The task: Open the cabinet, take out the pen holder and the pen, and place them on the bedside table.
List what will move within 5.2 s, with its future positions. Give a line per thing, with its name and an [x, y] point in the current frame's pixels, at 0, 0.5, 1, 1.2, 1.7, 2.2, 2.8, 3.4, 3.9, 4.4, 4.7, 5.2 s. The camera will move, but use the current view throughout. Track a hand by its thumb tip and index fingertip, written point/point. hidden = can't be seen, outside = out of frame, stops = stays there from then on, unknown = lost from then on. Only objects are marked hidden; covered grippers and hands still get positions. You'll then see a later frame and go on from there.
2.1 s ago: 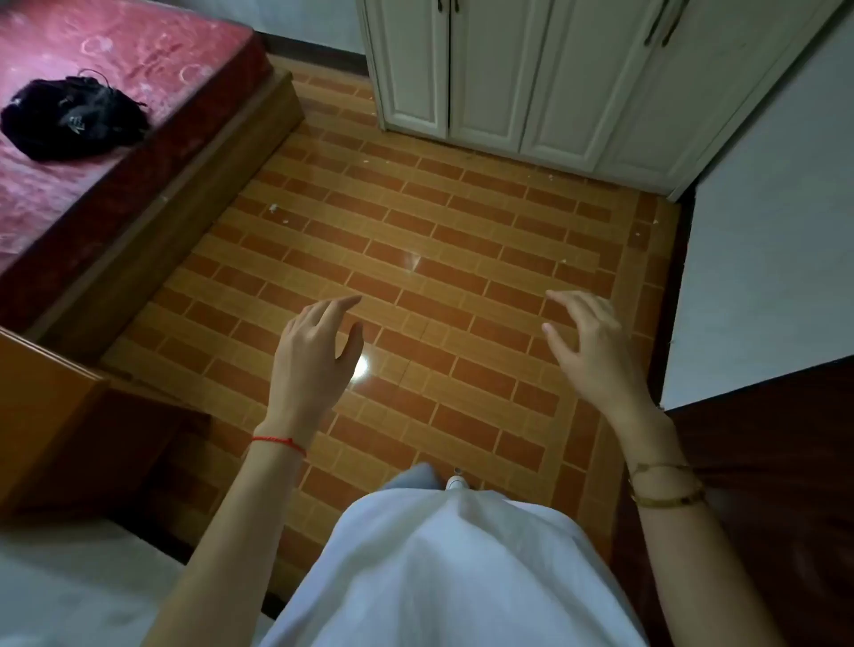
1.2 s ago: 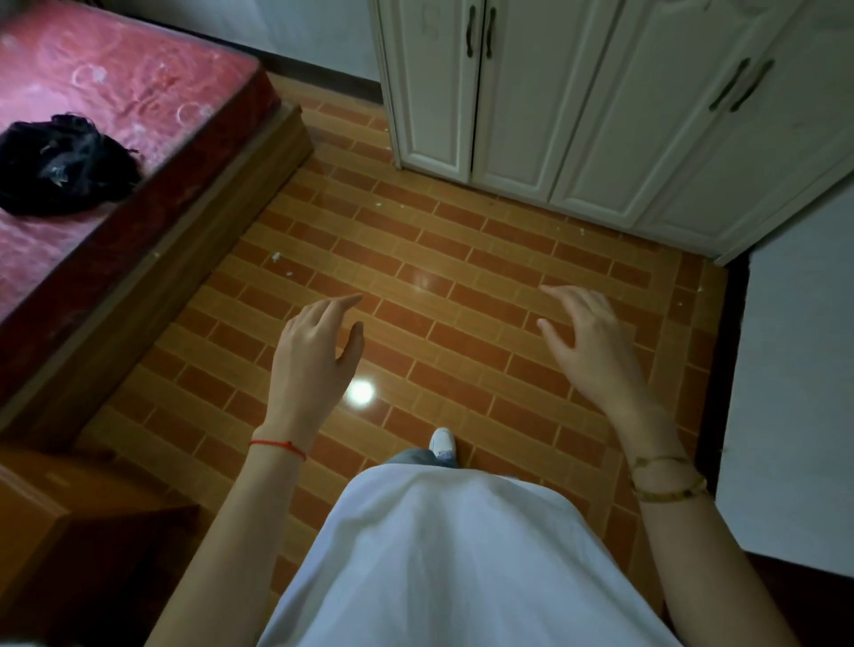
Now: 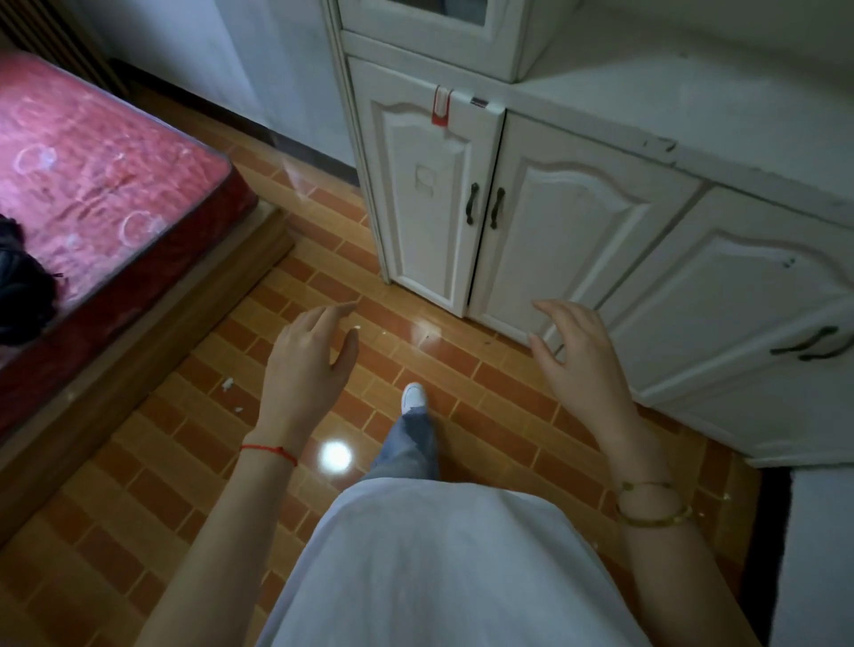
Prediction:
white-framed glass cabinet door: [434, 16] [434, 16] [434, 16] [434, 16] [434, 16] outside outside outside outside outside outside outside
left hand: [352, 335]/[351, 308] [355, 169]/[356, 150] [389, 69]/[391, 46] outside outside outside outside unknown
right hand: [534, 334]/[536, 301] [503, 180]/[507, 156] [530, 87]/[537, 58] outside outside outside outside outside outside outside outside outside

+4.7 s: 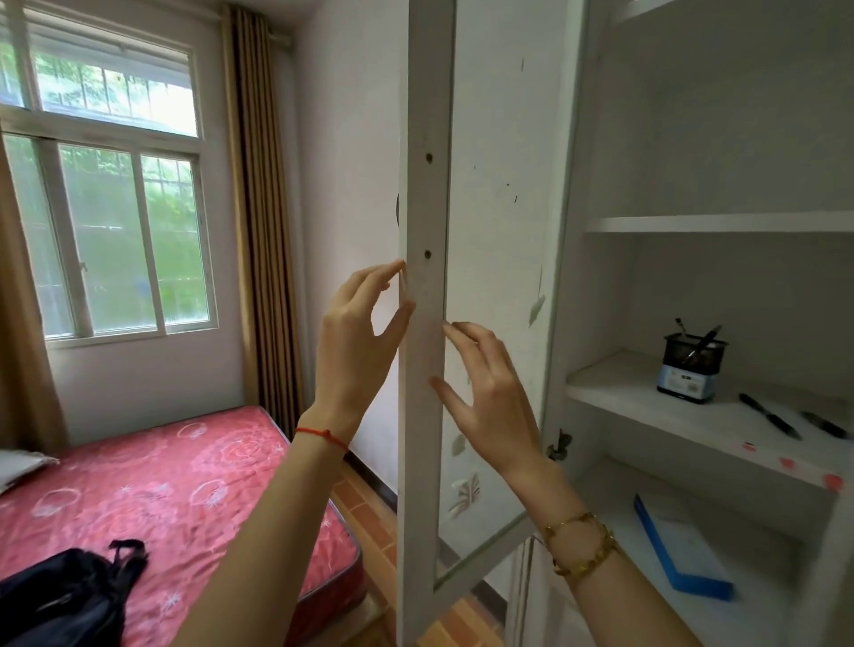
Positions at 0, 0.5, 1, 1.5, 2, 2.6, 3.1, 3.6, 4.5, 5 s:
black mesh pen holder: [690, 368] [690, 368] [690, 368] [690, 368] [687, 367] [675, 354] [654, 366] [661, 522] outside hidden
bunch of pens: [787, 419] [787, 419] [787, 419] [787, 419] [767, 410] [761, 415] [752, 420] [761, 572] outside outside
left hand: [407, 300]/[397, 259] [532, 387]/[526, 352] [655, 393]/[640, 363] [685, 382]/[655, 342] [708, 387]/[679, 353] [694, 377]/[672, 339] [679, 388]/[647, 354] [698, 569]/[645, 500] outside unknown
right hand: [430, 378]/[448, 323] [606, 436]/[616, 389] [746, 430]/[755, 397] [749, 402]/[783, 396] [774, 419]/[781, 420] [759, 420]/[763, 414] [747, 435]/[747, 407] [780, 607]/[772, 563] outside outside

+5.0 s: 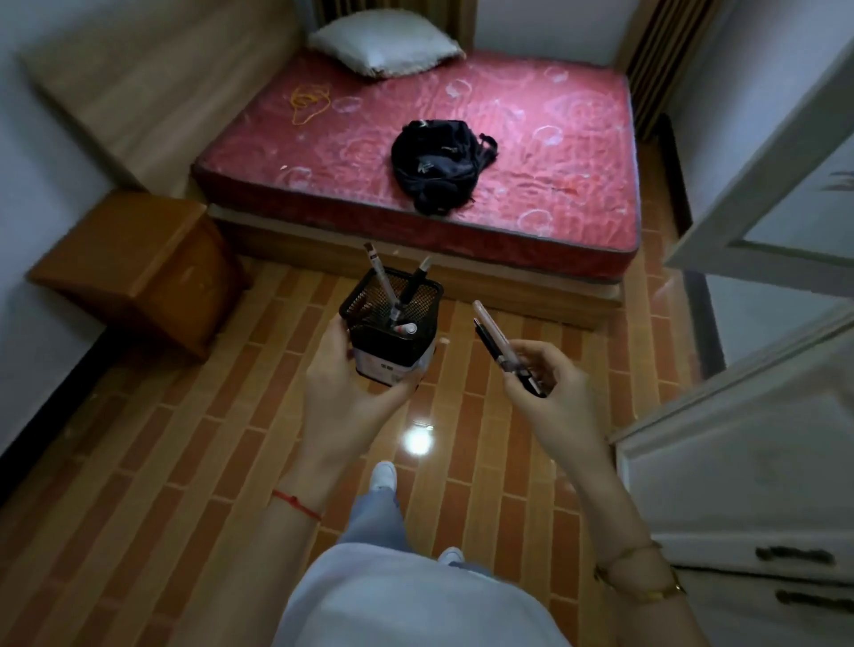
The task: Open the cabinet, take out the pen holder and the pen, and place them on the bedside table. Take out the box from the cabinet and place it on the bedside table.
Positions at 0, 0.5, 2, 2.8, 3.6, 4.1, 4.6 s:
black mesh pen holder: [392, 326] [189, 216] outside [39, 238] [48, 247] stops
bunch of pens: [508, 352] [307, 226] [43, 138] [86, 239] stops
left hand: [427, 366]/[385, 308] [220, 237]/[170, 195] outside [53, 225]/[23, 232] [60, 232]/[31, 247] [8, 202]/outside outside
right hand: [504, 376]/[505, 345] [302, 236]/[291, 212] [37, 124]/[27, 119] [79, 226]/[66, 223] [80, 222]/[69, 220] [58, 162]/[43, 156] [44, 89]/[34, 81]

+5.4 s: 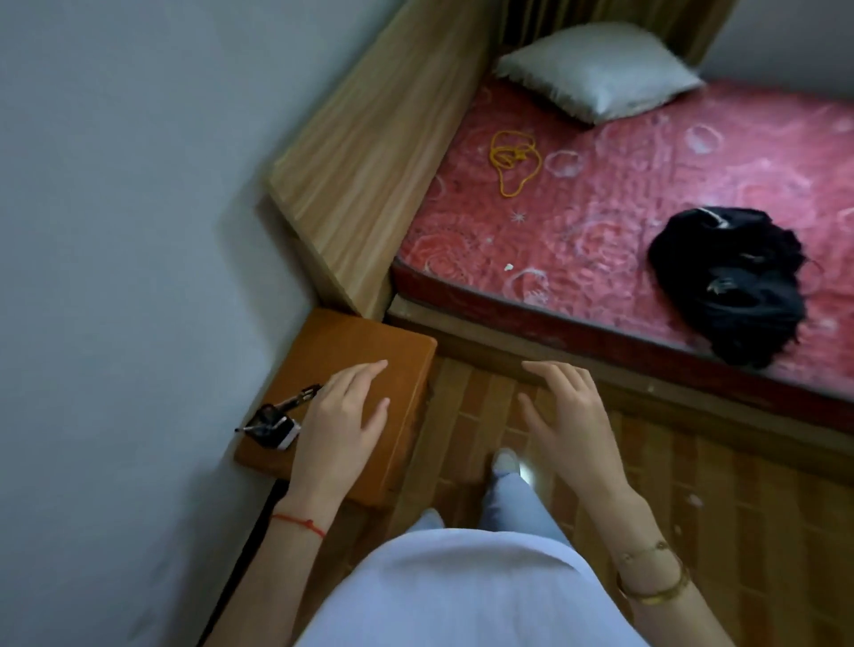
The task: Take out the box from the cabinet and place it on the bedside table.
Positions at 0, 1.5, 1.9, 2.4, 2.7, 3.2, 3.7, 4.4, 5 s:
left hand: [385, 400]/[383, 361] outside outside unknown
right hand: [524, 397]/[526, 367] outside unknown

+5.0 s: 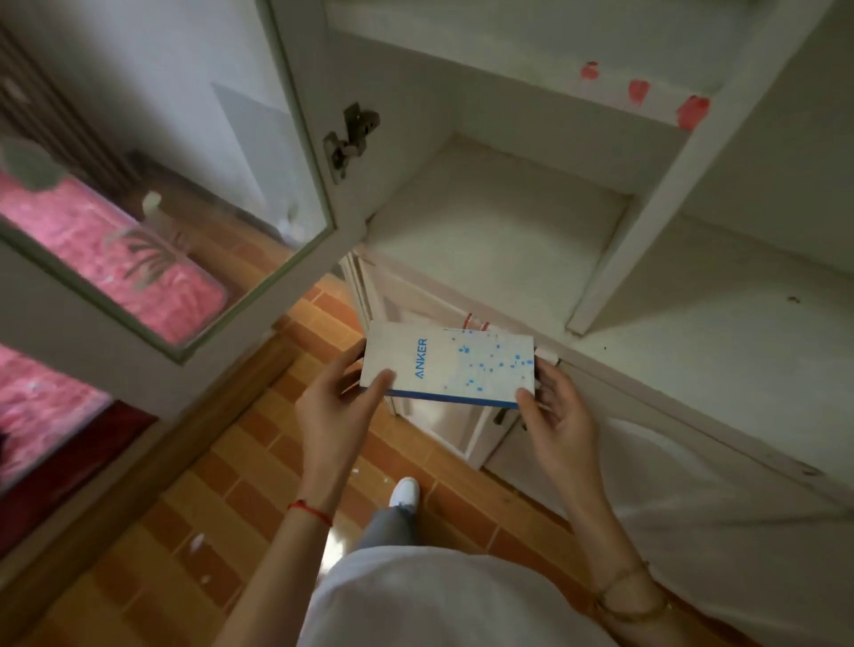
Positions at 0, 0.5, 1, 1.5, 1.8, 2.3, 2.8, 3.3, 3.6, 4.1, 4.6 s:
white and blue Anker box: [448, 364] [381, 513] outside outside outside hidden hidden hidden hidden outside outside
left hand: [388, 373]/[368, 340] [317, 587]/[275, 554] outside outside unknown
right hand: [519, 393]/[533, 358] [469, 517]/[467, 474] [290, 641]/[272, 585] outside outside unknown

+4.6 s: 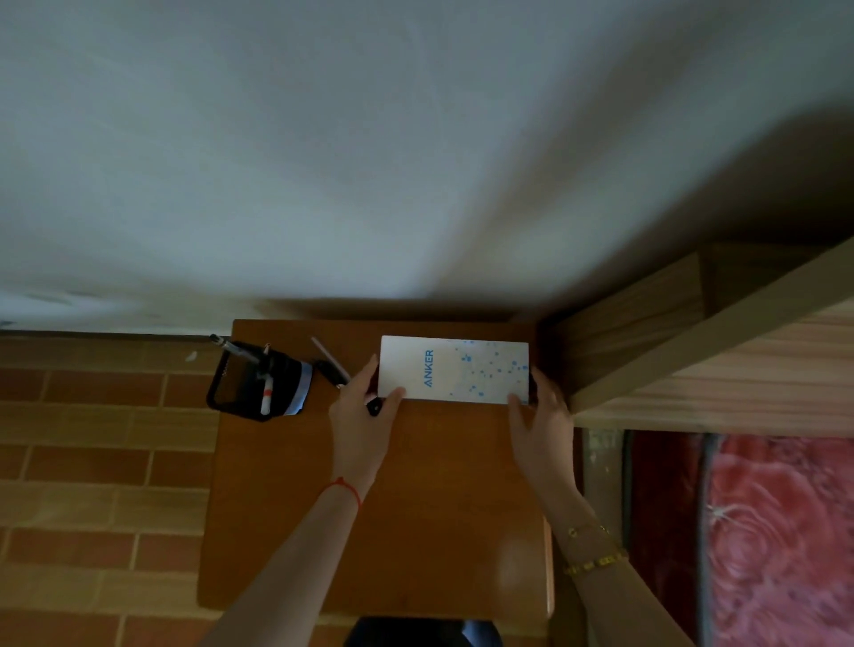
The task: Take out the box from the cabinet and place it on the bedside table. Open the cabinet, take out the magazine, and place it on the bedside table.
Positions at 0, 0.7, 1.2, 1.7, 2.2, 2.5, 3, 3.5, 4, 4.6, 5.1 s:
left hand: [400, 393]/[377, 354] outside unknown
right hand: [513, 395]/[534, 367] outside/[676, 625] unknown

